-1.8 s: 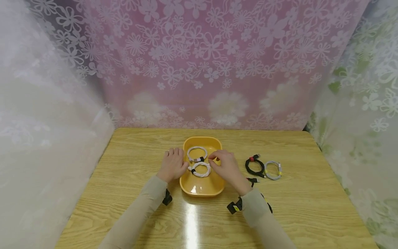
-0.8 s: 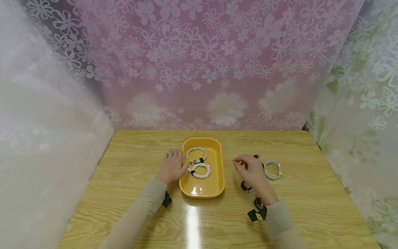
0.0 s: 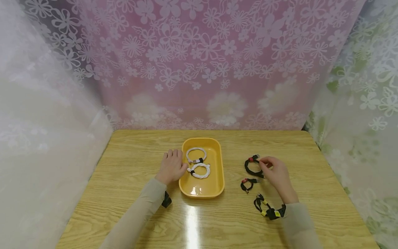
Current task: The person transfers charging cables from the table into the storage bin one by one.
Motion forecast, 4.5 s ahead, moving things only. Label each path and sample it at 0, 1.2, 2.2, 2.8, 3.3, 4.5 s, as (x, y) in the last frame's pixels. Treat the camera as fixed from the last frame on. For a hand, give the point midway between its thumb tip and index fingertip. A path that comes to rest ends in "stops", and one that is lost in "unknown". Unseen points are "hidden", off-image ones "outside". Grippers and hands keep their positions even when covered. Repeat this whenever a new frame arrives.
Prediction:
large black coiled cable with red tie: (254, 167) (253, 167) (253, 166) (252, 165) (249, 164) (229, 165)
right hand: (263, 162) (263, 164) (263, 163) (262, 162) (259, 161) (239, 160)

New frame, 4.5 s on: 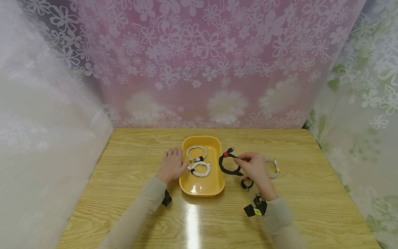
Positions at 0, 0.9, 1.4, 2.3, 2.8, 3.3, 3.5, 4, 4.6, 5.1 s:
large black coiled cable with red tie: (229, 163) (208, 170) (201, 177) (196, 183) stops
right hand: (239, 159) (216, 166) (209, 172) (203, 179) (202, 179) (200, 179) stops

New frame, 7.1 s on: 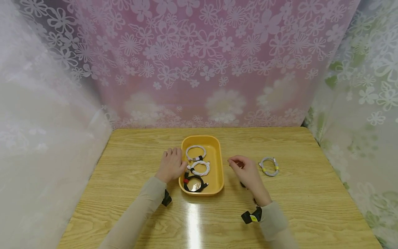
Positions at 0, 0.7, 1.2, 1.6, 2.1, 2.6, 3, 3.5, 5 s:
gray coiled cable with yellow ties: (269, 167) (269, 167) (269, 167) (268, 167) (266, 167) (267, 167) (267, 167) (267, 166) (245, 164)
right hand: (232, 161) (260, 161) (277, 162) (281, 164) (279, 166) (278, 167) (279, 167) (280, 166) (257, 163)

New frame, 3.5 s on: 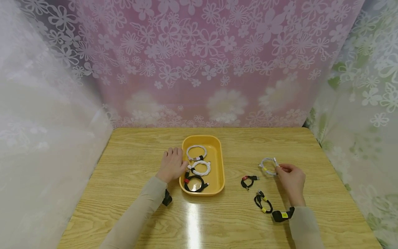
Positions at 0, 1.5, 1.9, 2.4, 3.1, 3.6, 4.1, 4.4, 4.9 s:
gray coiled cable with yellow ties: (269, 167) (247, 165) (234, 164) (222, 167) (213, 172) (210, 176) (210, 181) stops
right hand: (282, 166) (259, 163) (247, 163) (234, 164) (223, 168) (220, 170) (217, 172) stops

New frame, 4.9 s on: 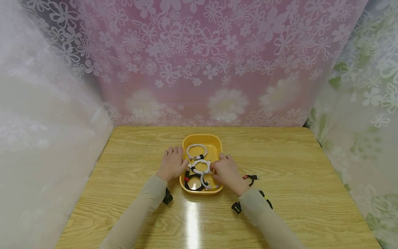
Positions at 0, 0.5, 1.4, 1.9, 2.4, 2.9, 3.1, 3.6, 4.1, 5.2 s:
black coiled cable with yellow ties: (266, 199) (266, 199) (266, 199) (266, 199) (266, 199) (266, 199) (266, 199) (266, 199) (266, 199) (260, 207)
right hand: (217, 173) (215, 174) (214, 172) (216, 167) (223, 166) (236, 169) (241, 169) (254, 174) (266, 189) (268, 203)

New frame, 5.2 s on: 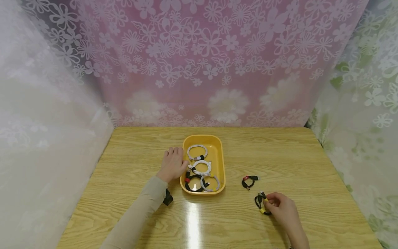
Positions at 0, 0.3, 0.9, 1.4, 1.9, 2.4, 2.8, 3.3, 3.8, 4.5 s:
black coiled cable with yellow ties: (263, 203) (263, 203) (258, 199) (253, 194) (247, 186) (240, 176) (234, 168) (223, 161) (215, 159) (211, 162)
right hand: (269, 200) (269, 200) (265, 195) (260, 190) (255, 183) (247, 172) (241, 165) (231, 158) (222, 158) (218, 160)

